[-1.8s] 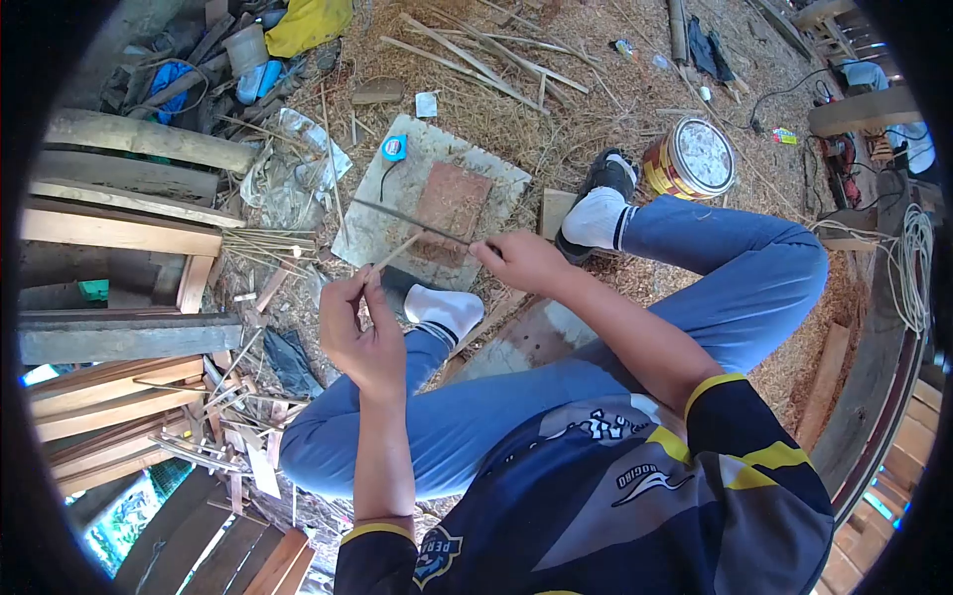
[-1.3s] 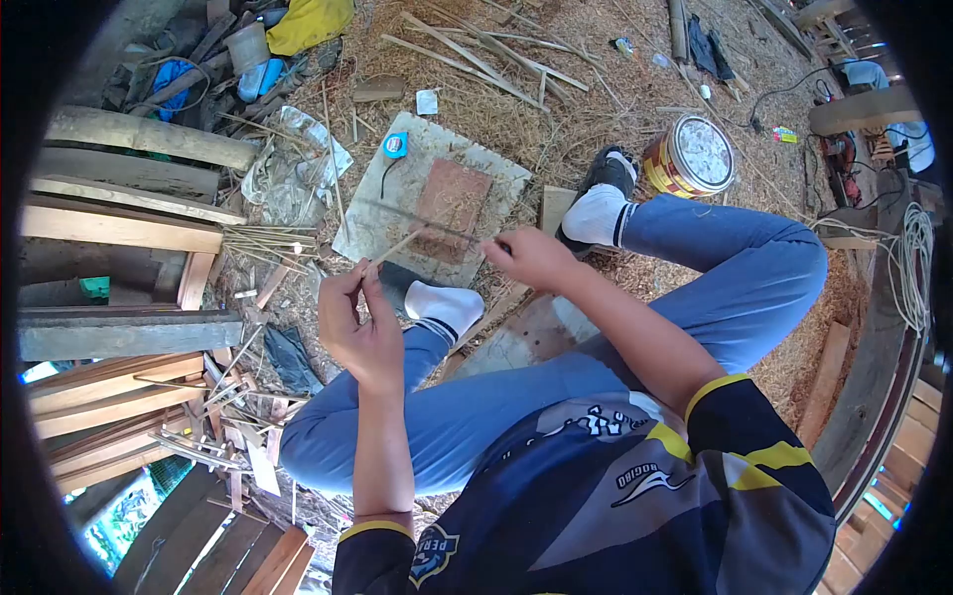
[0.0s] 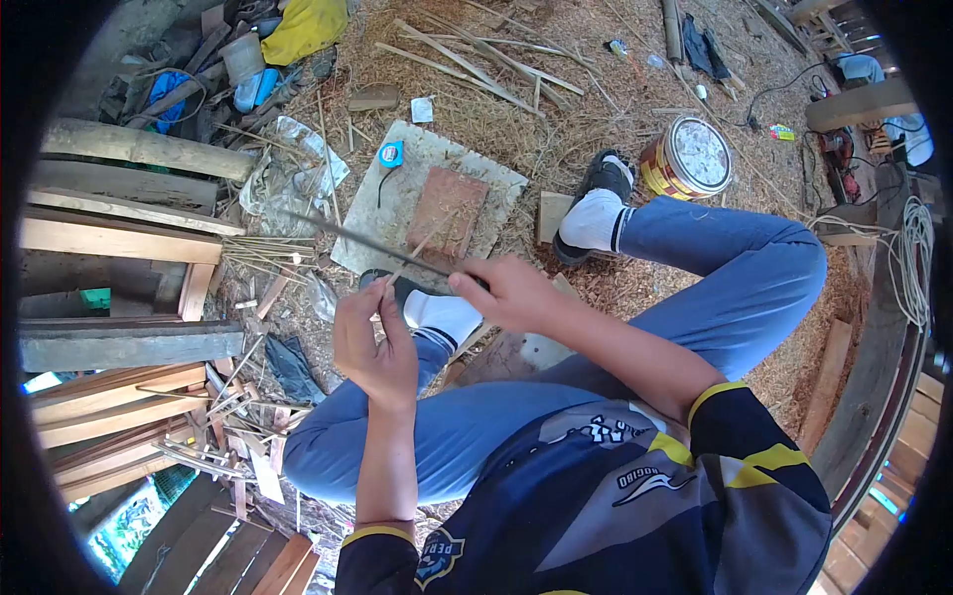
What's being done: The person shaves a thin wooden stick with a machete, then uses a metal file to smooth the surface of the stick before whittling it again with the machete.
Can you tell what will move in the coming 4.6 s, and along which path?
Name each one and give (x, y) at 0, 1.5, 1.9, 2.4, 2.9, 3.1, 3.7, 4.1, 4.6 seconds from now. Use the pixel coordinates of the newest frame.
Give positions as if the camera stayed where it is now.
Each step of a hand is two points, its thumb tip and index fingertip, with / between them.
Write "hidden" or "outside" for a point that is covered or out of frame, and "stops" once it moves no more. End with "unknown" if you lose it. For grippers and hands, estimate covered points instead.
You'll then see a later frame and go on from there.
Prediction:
machete with a dark blade: (387, 251) (405, 244) (397, 246) (426, 227) (438, 227) (444, 228) (446, 225) (396, 255) (420, 236)
thin wooden stick: (417, 250) (419, 261) (420, 259) (422, 255) (416, 262) (413, 261) (397, 261) stops
left hand: (383, 291)/(381, 286) (400, 294)/(400, 286) (400, 290)/(400, 285) (389, 292)/(388, 289) (385, 296)/(386, 292) (383, 293)/(383, 289) (360, 291)/(357, 287) (352, 293)/(349, 288) (361, 292)/(355, 289)
right hand: (451, 284)/(469, 289) (467, 269)/(485, 275) (463, 271)/(480, 276) (471, 254)/(486, 261) (483, 249)/(498, 256) (490, 248)/(509, 254) (488, 246)/(508, 248) (446, 279)/(463, 280) (470, 262)/(491, 268)

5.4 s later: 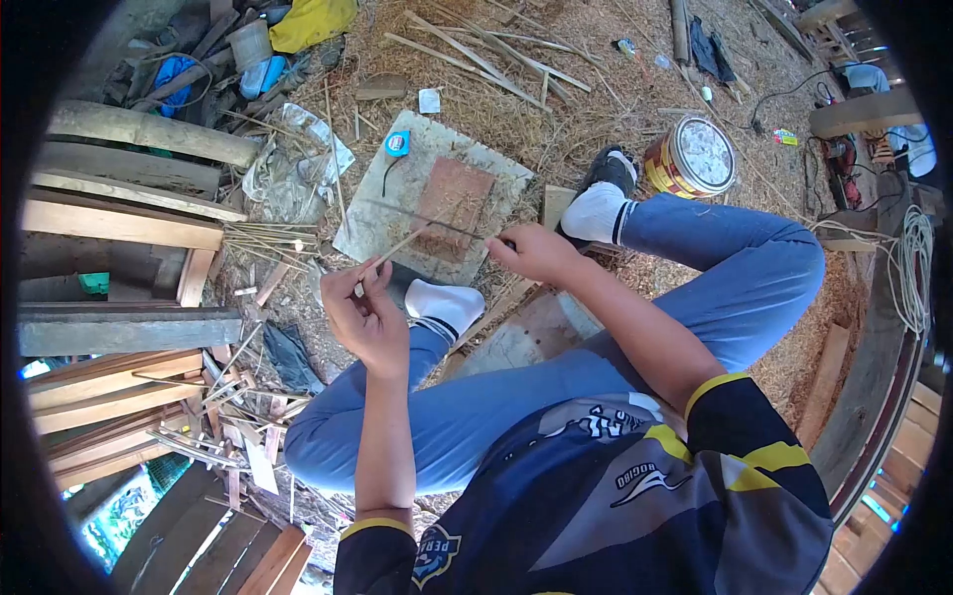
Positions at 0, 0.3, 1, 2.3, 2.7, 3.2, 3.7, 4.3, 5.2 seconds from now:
machete with a dark blade: (438, 223) (449, 218) (467, 211) (476, 215) (426, 225) (384, 239) (410, 233) (401, 229) (427, 225)
left hand: (373, 269)/(362, 266) (370, 270)/(361, 266) (365, 273)/(360, 271) (348, 268)/(342, 269) (350, 268)/(346, 272) (371, 268)/(365, 274) (369, 261)/(361, 268) (362, 255)/(357, 270) (339, 257)/(341, 273)
right hand: (489, 242)/(506, 251) (491, 240)/(509, 251) (501, 231)/(521, 241) (519, 238)/(538, 246) (475, 254)/(492, 263) (446, 276)/(468, 282) (451, 265)/(465, 274) (457, 264)/(467, 268) (475, 249)/(495, 261)

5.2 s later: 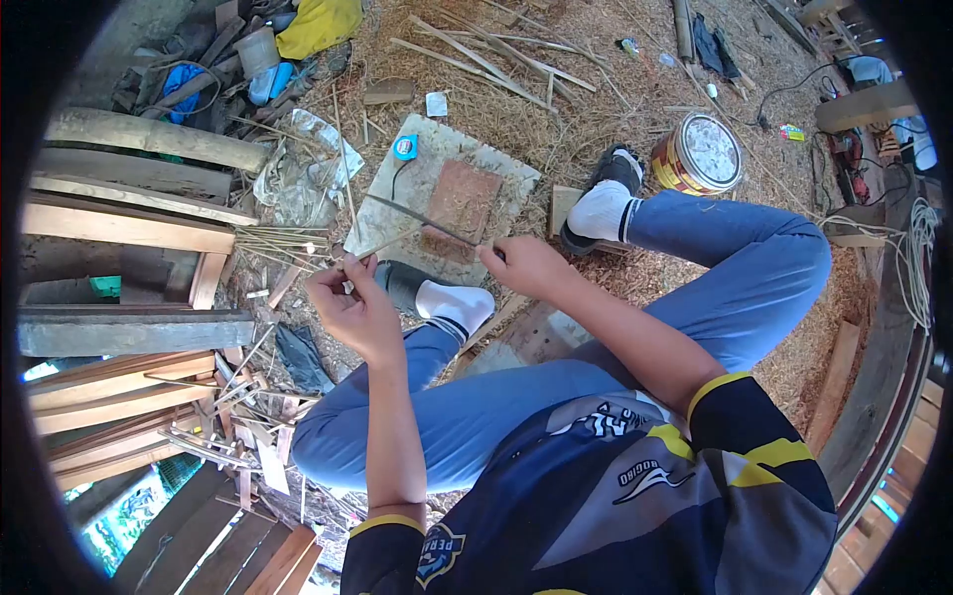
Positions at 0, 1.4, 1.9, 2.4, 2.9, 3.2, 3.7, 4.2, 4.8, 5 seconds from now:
machete with a dark blade: (435, 226) (393, 241) (379, 242) (419, 225) (398, 243) (409, 239) (438, 226) (455, 225) (456, 226) (489, 214)
left hand: (348, 257)/(350, 273) (340, 262)/(341, 270) (368, 253)/(363, 268) (363, 255)/(359, 270) (359, 256)/(354, 272) (358, 256)/(353, 274) (346, 256)/(341, 276) stops
right hand: (483, 249)/(503, 261) (442, 272)/(466, 280) (447, 273)/(459, 275) (461, 255)/(475, 259) (460, 267)/(474, 273) (467, 263)/(481, 268) (483, 249)/(504, 258) (497, 245)/(519, 257) (504, 250)/(524, 257) (517, 231)/(536, 244)

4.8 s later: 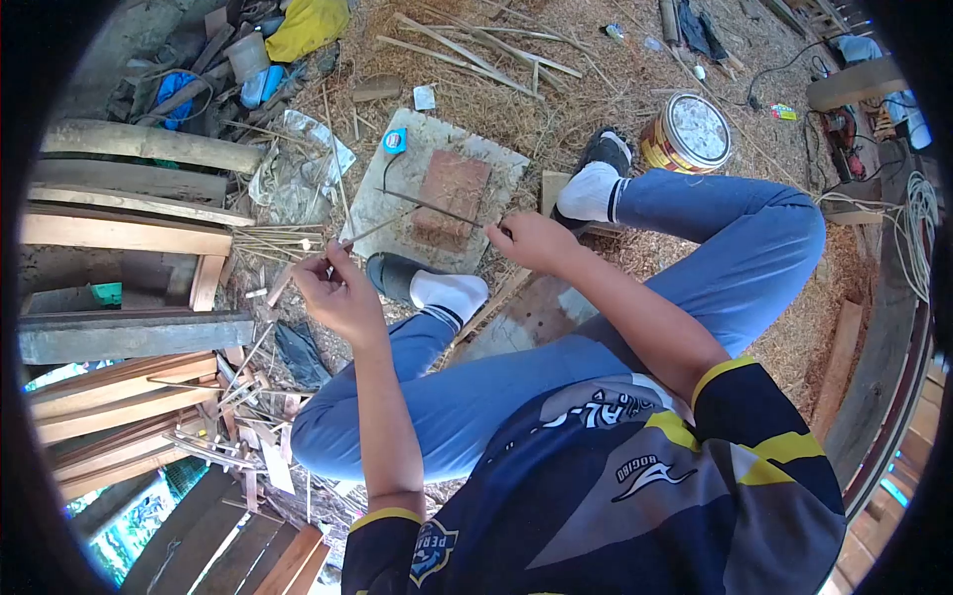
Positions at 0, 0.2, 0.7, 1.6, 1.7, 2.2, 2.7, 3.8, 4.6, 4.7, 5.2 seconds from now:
machete with a dark blade: (444, 211) (477, 200) (417, 214) (411, 211) (411, 210) (384, 213) (403, 219) (429, 215) (436, 210) (423, 219) (442, 206)
thin wooden stick: (384, 223) (385, 221) (380, 222) (393, 217) (392, 217) (401, 214) (407, 209) (397, 217) stops
left hand: (332, 243)/(329, 264) (327, 242)/(328, 257) (327, 246)/(331, 244) (351, 245)/(348, 225) (352, 245)/(347, 224) (359, 246)/(361, 232) (363, 246)/(364, 230) (353, 249)/(352, 235) stops
right hand: (491, 233)/(512, 240) (504, 215)/(525, 227) (458, 236)/(475, 247) (451, 237)/(465, 248) (450, 236)/(466, 249) (438, 246)/(460, 257) (453, 245)/(472, 257) (477, 239)/(498, 255) (476, 242)/(499, 254) (471, 245)/(492, 257) (481, 232)/(504, 246)

